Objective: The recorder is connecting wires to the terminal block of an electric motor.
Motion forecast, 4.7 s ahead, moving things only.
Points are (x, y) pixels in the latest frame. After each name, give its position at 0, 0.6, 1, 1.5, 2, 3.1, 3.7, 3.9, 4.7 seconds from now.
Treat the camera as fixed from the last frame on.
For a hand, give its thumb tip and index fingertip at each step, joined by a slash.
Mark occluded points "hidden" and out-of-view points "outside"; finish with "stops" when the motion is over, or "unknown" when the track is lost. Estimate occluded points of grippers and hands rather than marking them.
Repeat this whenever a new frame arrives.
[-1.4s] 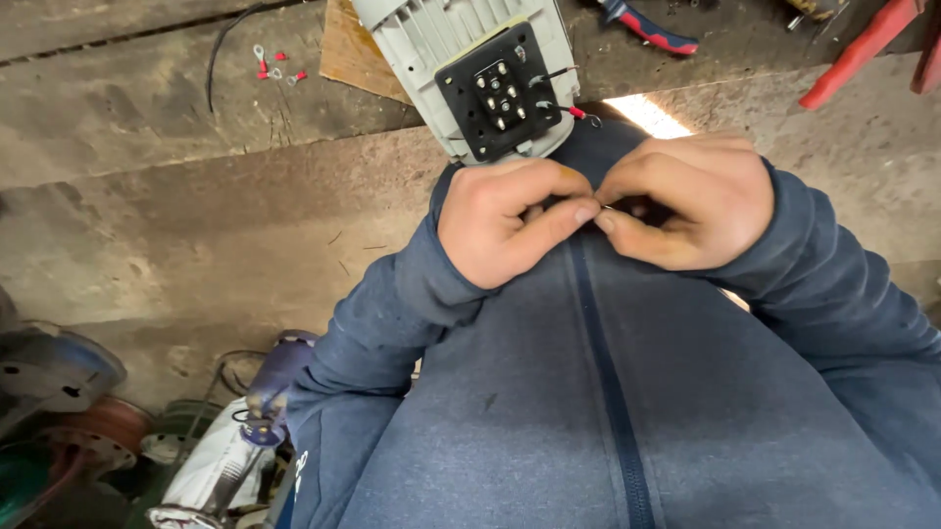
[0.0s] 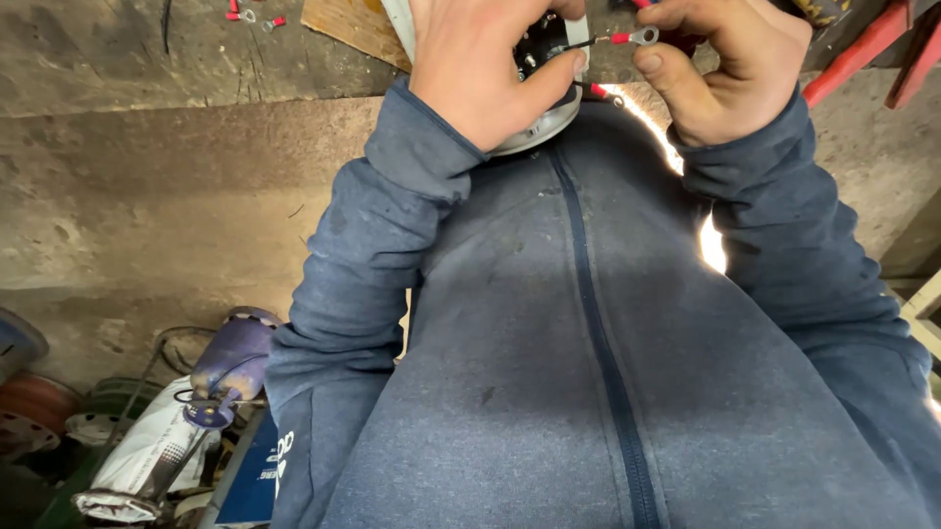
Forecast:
black motor lead wire: (579, 46) (588, 46) (586, 50) (588, 50) (586, 51) (595, 51) (595, 44) (597, 50) (600, 52)
left hand: (573, 62)/(571, 2) (569, 64)/(563, 45) (571, 65)/(563, 44) (568, 65)/(562, 47) (570, 68)/(560, 47) (580, 67)/(598, 18) (582, 55)/(577, 30) (579, 58)/(576, 37) (585, 61)/(587, 43)
right hand: (650, 52)/(662, 22) (650, 51)/(660, 20) (650, 60)/(656, 25) (646, 58)/(658, 24) (637, 58)/(650, 26) (621, 54)/(646, 22) (617, 48)/(626, 30) (614, 61)/(621, 45) (643, 71)/(657, 30)

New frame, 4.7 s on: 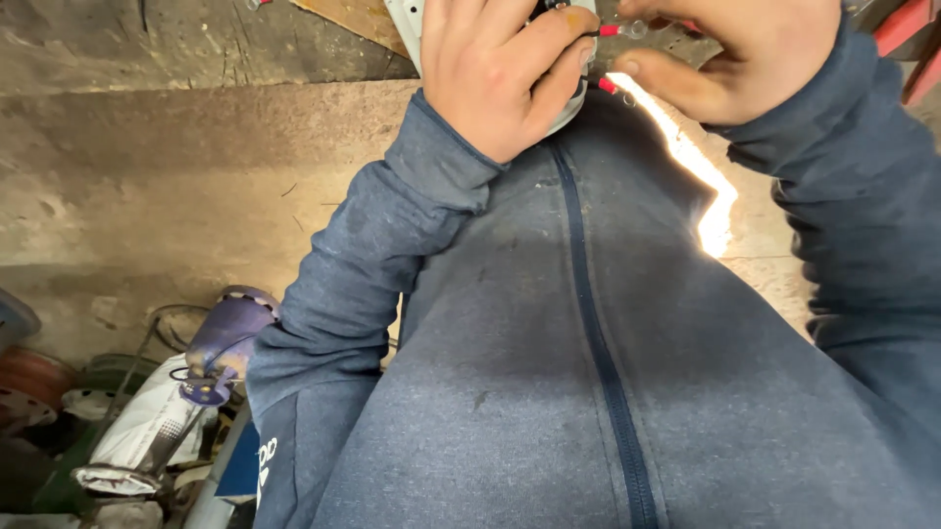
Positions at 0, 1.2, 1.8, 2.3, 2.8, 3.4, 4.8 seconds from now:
black motor lead wire: (593, 34) hidden (598, 27) (595, 32) (593, 36) (567, 39) (567, 39)
left hand: (577, 44)/(579, 25) (573, 45)/(581, 26) (587, 40)/(588, 24) (593, 35)/(586, 27) (601, 47)/(592, 34) (585, 102)/(595, 63) (578, 80)/(586, 56)
right hand: (639, 54)/(654, 9) (618, 49)/(626, 23) (624, 39)/(623, 4) (615, 34)/(608, 27) (624, 64)/(610, 22) (608, 127)/(617, 87) (612, 97)/(624, 75)

